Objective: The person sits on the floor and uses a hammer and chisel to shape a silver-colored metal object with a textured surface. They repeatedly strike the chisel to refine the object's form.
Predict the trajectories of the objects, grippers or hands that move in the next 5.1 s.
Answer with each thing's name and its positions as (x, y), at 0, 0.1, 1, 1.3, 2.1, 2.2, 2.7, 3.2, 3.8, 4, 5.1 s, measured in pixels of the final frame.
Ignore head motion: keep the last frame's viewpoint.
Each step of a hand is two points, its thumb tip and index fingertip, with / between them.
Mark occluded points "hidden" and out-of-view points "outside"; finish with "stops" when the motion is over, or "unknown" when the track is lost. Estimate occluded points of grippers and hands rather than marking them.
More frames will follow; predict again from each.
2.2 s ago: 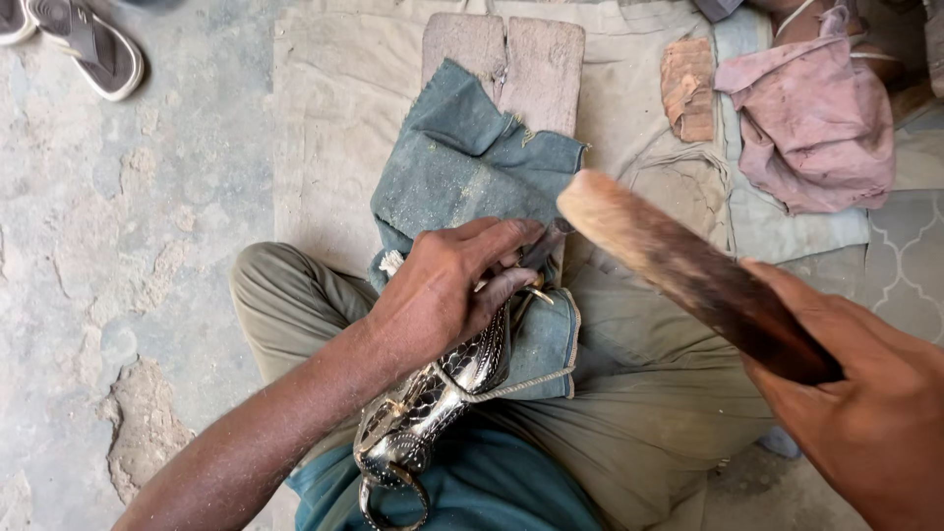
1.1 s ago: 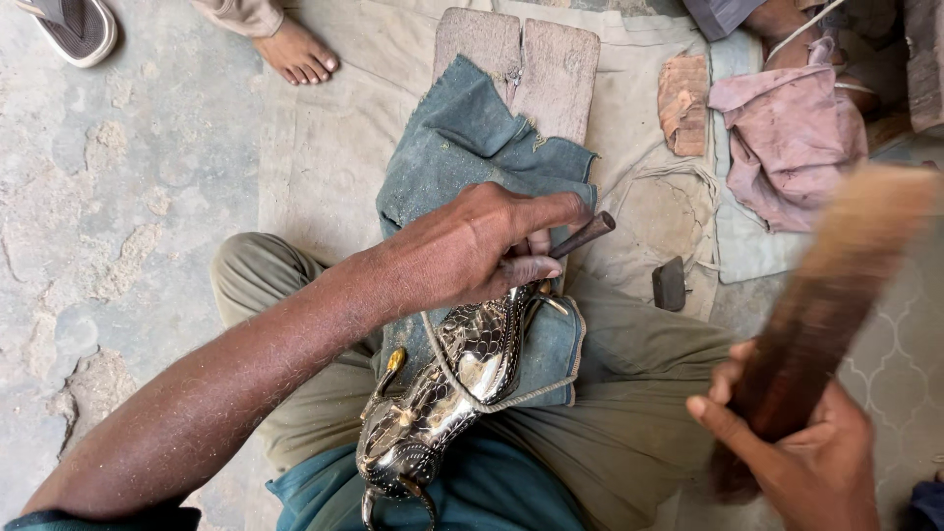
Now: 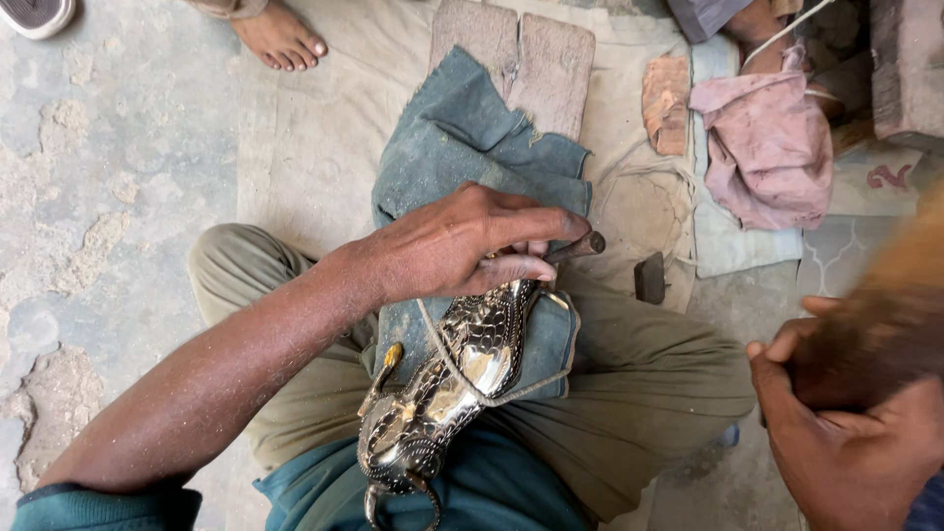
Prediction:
wooden mallet stick: (882, 322) (739, 310) (701, 312) (863, 338) (713, 276) (699, 264) (719, 228) (643, 255) (784, 248) (631, 267) (638, 320)
small metal chisel: (563, 252) (565, 256) (556, 275) (561, 277) (528, 239) (530, 238) (533, 260) (522, 252) (500, 280) (501, 270) (496, 271)
left hand: (551, 281)/(577, 236) (551, 279)/(580, 237) (539, 296)/(568, 261) (542, 297)/(573, 264) (531, 271)/(522, 238) (525, 271)/(521, 235) (520, 288)/(532, 250) (518, 283)/(524, 244) (505, 303)/(498, 275) (505, 299)/(501, 263) (515, 306)/(506, 268)
right hand: (756, 343)/(788, 338) (756, 354)/(788, 336) (757, 367)/(769, 329) (739, 357)/(766, 324) (730, 347)/(764, 297) (734, 333)/(766, 282) (703, 317)/(715, 265) (690, 335)/(698, 289) (704, 318)/(730, 273) (708, 349)/(722, 287) (598, 382)/(612, 352)

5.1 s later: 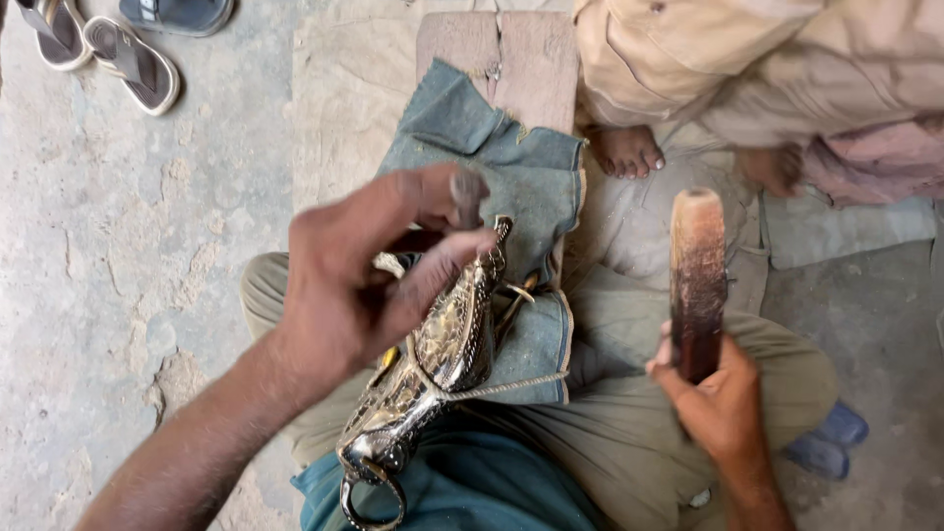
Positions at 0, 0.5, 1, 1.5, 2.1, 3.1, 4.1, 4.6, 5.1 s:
wooden mallet stick: (696, 292) (700, 260) (695, 247) (846, 221) (732, 231) (723, 220) (738, 321) (797, 341) (721, 322)
small metal chisel: (466, 207) (536, 211) (556, 226) (561, 226) (562, 214) (563, 219) (585, 248) (595, 261) (551, 223)
left hand: (491, 243)/(476, 202) (531, 244)/(555, 183) (545, 256)/(587, 197) (547, 259)/(590, 199) (548, 250)/(557, 213) (550, 248)/(562, 205) (560, 279)/(600, 223) (567, 290)/(605, 256) (543, 259)/(559, 207)
right hand: (650, 363)/(666, 329) (667, 340)/(686, 305) (727, 316)/(734, 248) (747, 310)/(765, 247) (719, 314)/(737, 274) (712, 316)/(717, 264) (679, 364)/(698, 333) (677, 367)/(695, 363) (681, 365)/(693, 334)

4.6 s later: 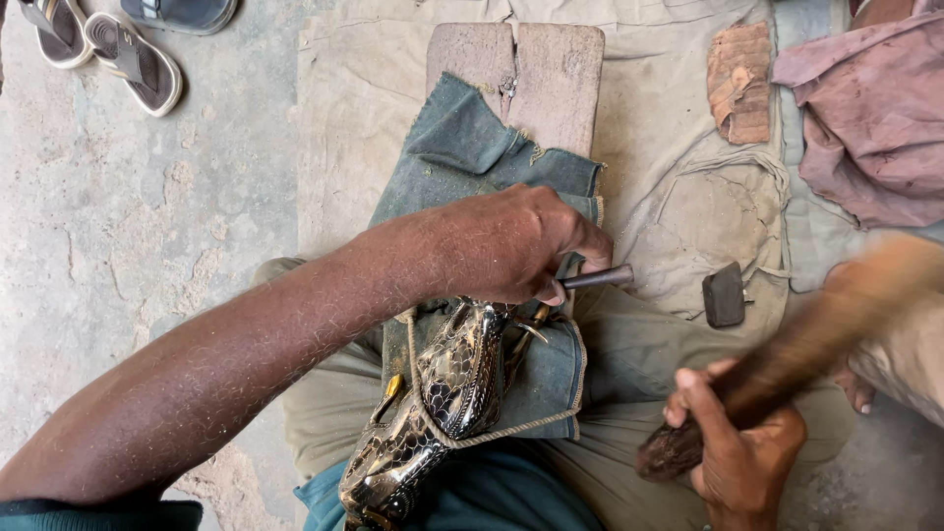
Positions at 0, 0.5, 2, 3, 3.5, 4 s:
wooden mallet stick: (789, 361) (716, 337) (705, 243) (747, 304) (796, 310) (875, 323)
small metal chisel: (587, 280) (541, 248) (560, 257) (576, 276) (583, 282) (585, 286)
left hand: (558, 309)/(597, 276) (533, 284)/(548, 233) (547, 289)/(566, 228) (560, 314)/(598, 256) (558, 319)/(613, 264) (559, 321)/(622, 265)
right hand: (670, 383)/(688, 378) (674, 379)/(688, 348) (726, 328)/(740, 275) (757, 387)/(775, 348) (750, 392)/(781, 357) (750, 403)/(792, 378)

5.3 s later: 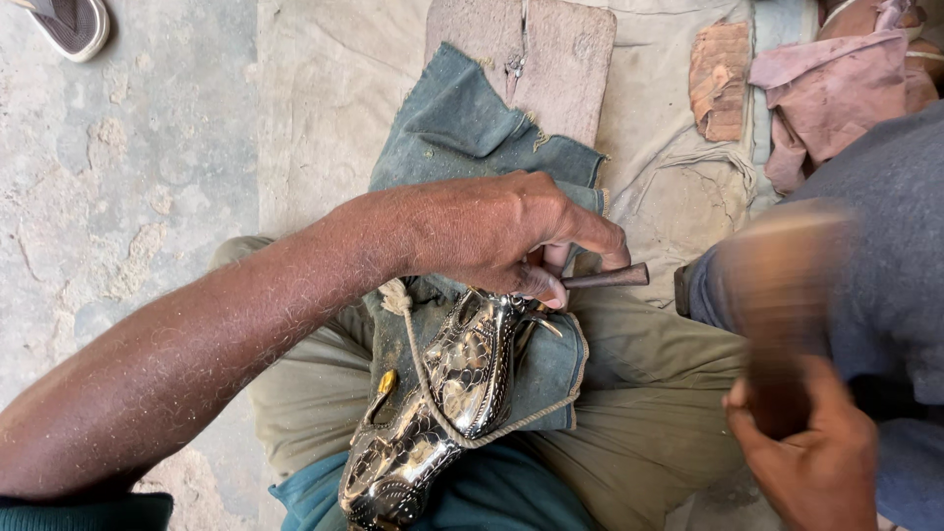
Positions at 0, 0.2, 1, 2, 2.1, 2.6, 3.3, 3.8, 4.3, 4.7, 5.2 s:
wooden mallet stick: (782, 317) (843, 310) (725, 242) (833, 196) (694, 210) (804, 185) (684, 219) (684, 232) (769, 268) (660, 394) (672, 418)
small metal chisel: (593, 280) (592, 278) (565, 219) (565, 217) (564, 216) (566, 216) (564, 214) (566, 215) (609, 252) (594, 311) (598, 321)
left hand: (565, 312)/(631, 262) (562, 307)/(624, 258) (543, 257)/(564, 207) (550, 258)/(569, 195) (546, 257)/(567, 195) (552, 254)/(573, 193) (548, 251)/(569, 194) (550, 256)/(571, 196) (593, 277)/(617, 225) (570, 328)/(624, 309) (565, 334)/(630, 318)
right hand: (719, 395)/(747, 356) (722, 393)/(743, 357) (730, 336)/(744, 300) (731, 284)/(755, 240) (710, 316)/(717, 287) (724, 284)/(748, 245) (716, 303)/(730, 263) (718, 313)/(724, 264) (680, 338)/(710, 306) (610, 436)/(637, 397) (617, 462)/(649, 444)

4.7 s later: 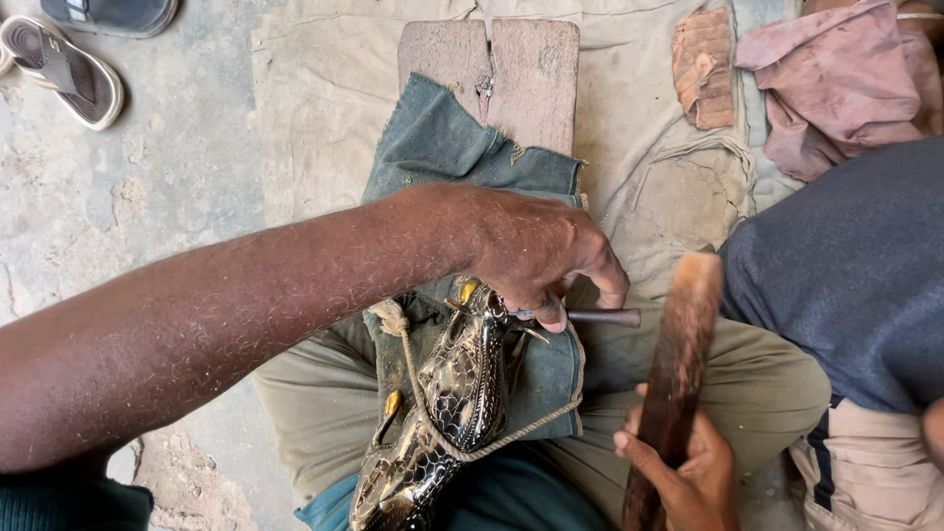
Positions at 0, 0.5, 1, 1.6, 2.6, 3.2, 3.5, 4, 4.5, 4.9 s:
wooden mallet stick: (671, 391) (687, 414) (733, 421) (686, 415) (721, 393) (680, 377) (689, 369) (802, 372) (689, 355) (753, 302)
small metal chisel: (581, 316) (586, 325) (585, 319) (586, 312) (585, 301) (589, 293) (589, 292) (588, 287) (525, 223) (554, 234)
left hand: (558, 335)/(612, 311) (553, 341)/(618, 319) (556, 334)/(614, 309) (559, 329)/(610, 307) (562, 321)/(605, 295) (562, 313)/(603, 287) (560, 311)/(604, 283) (567, 307)/(607, 277) (521, 266)/(523, 217) (546, 273)/(569, 215)
right hand: (624, 437)/(648, 395) (636, 463)/(666, 442) (634, 458)/(658, 439) (638, 450)/(659, 431) (630, 433)/(645, 416) (650, 423)/(663, 405) (656, 417)/(670, 402) (676, 399)/(694, 398) (654, 382)/(667, 348) (667, 376)/(699, 327)

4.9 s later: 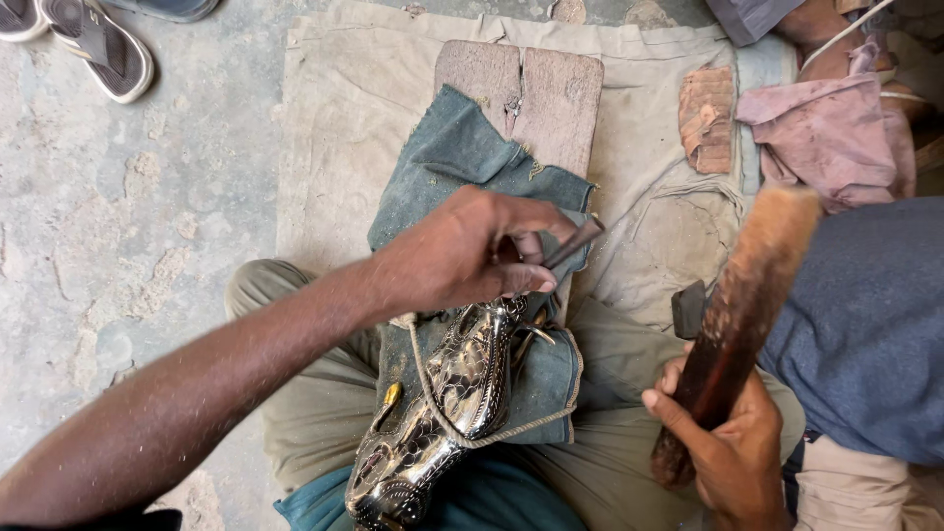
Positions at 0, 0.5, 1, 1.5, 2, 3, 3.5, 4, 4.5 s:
wooden mallet stick: (735, 336) (702, 372) (804, 196) (658, 153) (645, 204) (623, 173) (622, 118) (624, 109) (618, 111)
small metal chisel: (563, 252) (577, 248) (510, 234) (504, 238) (507, 246) (506, 244) (503, 243) stops
left hand: (552, 286)/(578, 236) (561, 285)/(592, 238) (527, 259)/(508, 238) (522, 264)/(503, 220) (523, 273)/(506, 238) (520, 272)/(507, 229) (517, 273)/(502, 233) (513, 272)/(500, 243) (513, 273)/(502, 241)
right hand: (652, 399)/(684, 355) (633, 427)/(662, 375) (714, 318)/(750, 259) (750, 216)/(721, 118) (739, 213)/(691, 155) (711, 214)/(671, 156) (700, 200)/(672, 116) (700, 206)/(669, 139) (700, 203)/(655, 139)

